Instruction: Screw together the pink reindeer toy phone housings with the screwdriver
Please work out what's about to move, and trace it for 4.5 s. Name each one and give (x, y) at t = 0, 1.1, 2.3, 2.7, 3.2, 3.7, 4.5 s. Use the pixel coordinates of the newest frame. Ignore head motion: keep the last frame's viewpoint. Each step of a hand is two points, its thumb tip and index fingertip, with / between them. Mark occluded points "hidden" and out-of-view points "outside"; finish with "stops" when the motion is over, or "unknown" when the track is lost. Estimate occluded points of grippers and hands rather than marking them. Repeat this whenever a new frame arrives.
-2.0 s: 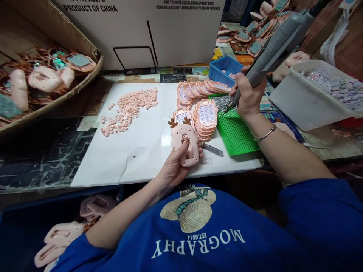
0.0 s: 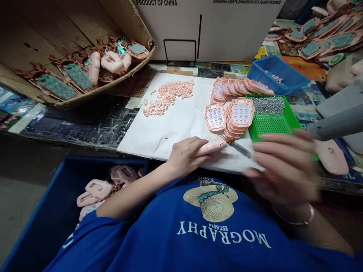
pink reindeer toy phone: (209, 147) (185, 155) (191, 160) (190, 162) (185, 163) (181, 164) (105, 194)
left hand: (212, 158)/(212, 147) (185, 141)/(191, 146) (199, 176)/(204, 151) (194, 174)/(195, 156) (194, 171)/(192, 159) (182, 165)/(182, 153) (109, 170)/(116, 167)
right hand: (222, 165)/(224, 154) (190, 158)/(187, 147) (200, 165)/(197, 151) (196, 170)/(194, 150) (188, 169)/(184, 157) (185, 170)/(182, 149) (198, 160)/(194, 159)

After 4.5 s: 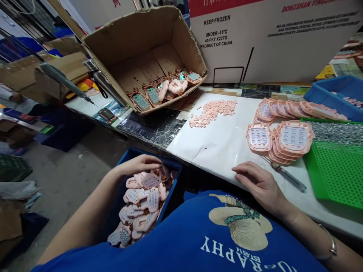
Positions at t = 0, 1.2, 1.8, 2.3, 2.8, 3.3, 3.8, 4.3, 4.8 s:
pink reindeer housing with antlers and circuit board: (163, 90) hidden (282, 150) (289, 148) (307, 154) (318, 157) (245, 139) (231, 142) (233, 142)
pink keypad front panel: (259, 138) (259, 138) (259, 138) (259, 138) (263, 133) (248, 136) (232, 143) hidden hidden
right hand: (236, 174)/(232, 172) (253, 166)/(247, 162) (304, 151)/(273, 142) (286, 149)/(277, 136) (327, 153)/(290, 136) (340, 158)/(303, 139) (236, 147)/(242, 126) (227, 152)/(228, 134) (229, 150)/(233, 133)

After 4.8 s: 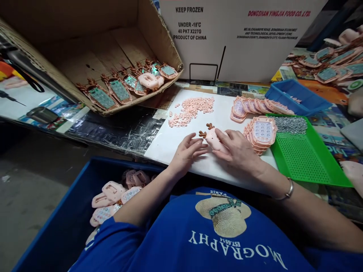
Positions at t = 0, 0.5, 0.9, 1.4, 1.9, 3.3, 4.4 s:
pink reindeer housing with antlers and circuit board: (217, 141) (229, 147) (230, 145) (232, 152) (229, 144) (228, 146) (231, 184)
left hand: (204, 141)/(199, 134) (233, 152)/(231, 141) (227, 156)/(226, 140) (229, 158)/(228, 147) (226, 140)/(224, 137) (230, 150)/(227, 138) (235, 178)/(238, 177)
right hand: (212, 149)/(215, 131) (224, 158)/(235, 134) (230, 157)/(237, 132) (236, 151)/(235, 148) (223, 157)/(234, 133) (225, 162)/(235, 138) outside

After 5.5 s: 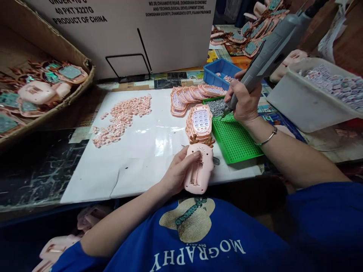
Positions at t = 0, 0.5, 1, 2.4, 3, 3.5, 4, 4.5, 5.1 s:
grey electric screwdriver: (269, 54) (304, 69) (279, 98) (268, 55) (278, 85) (244, 90) (261, 77) (268, 71) (272, 54)
pink reindeer housing with antlers and circuit board: (199, 167) (200, 168) (200, 169) (200, 169) (201, 170) (201, 173) (203, 174) (189, 171) (188, 158)
left hand: (203, 153)/(203, 150) (205, 153)/(201, 149) (205, 153)/(201, 149) (206, 159)/(201, 149) (208, 160)/(203, 152) (206, 160)/(203, 154) (208, 167)/(209, 162) (192, 169)/(203, 160) (197, 160)/(196, 148)
right hand: (230, 79)/(236, 78) (258, 74)/(262, 63) (221, 129)/(224, 106) (232, 77)/(239, 76) (237, 99)/(242, 80) (191, 133)/(197, 118) unknown

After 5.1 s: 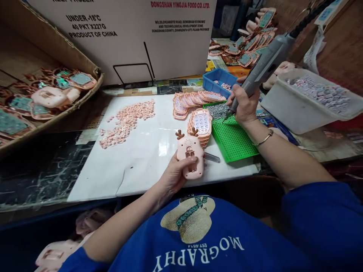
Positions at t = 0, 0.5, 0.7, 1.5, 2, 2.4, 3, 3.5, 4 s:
grey electric screwdriver: (262, 66) (261, 69) (262, 69) (262, 98) (244, 113) (242, 115) (243, 120) (246, 106) (274, 61)
left hand: (199, 157)/(197, 148) (199, 156)/(198, 146) (196, 154)/(197, 145) (190, 147)/(193, 140) stops
right hand: (233, 83)/(240, 82) (231, 84)/(239, 83) (231, 85)/(236, 85) (232, 108)/(229, 98) (208, 139)/(209, 120) (207, 139)/(209, 121) (202, 146)/(205, 127) (202, 149)/(203, 136) (240, 80)/(249, 77)

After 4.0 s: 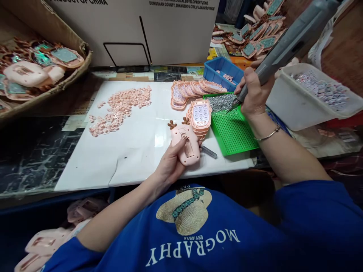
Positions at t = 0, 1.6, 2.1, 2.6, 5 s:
grey electric screwdriver: (284, 49) hidden (263, 104) (263, 110) (263, 110)
pink reindeer housing with antlers and circuit board: (185, 144) (183, 143) (183, 147) (170, 157) hidden
left hand: (187, 137)/(191, 129) (188, 138)/(187, 128) (191, 147)/(184, 140) (166, 149)/(170, 145) (212, 131)/(217, 122)

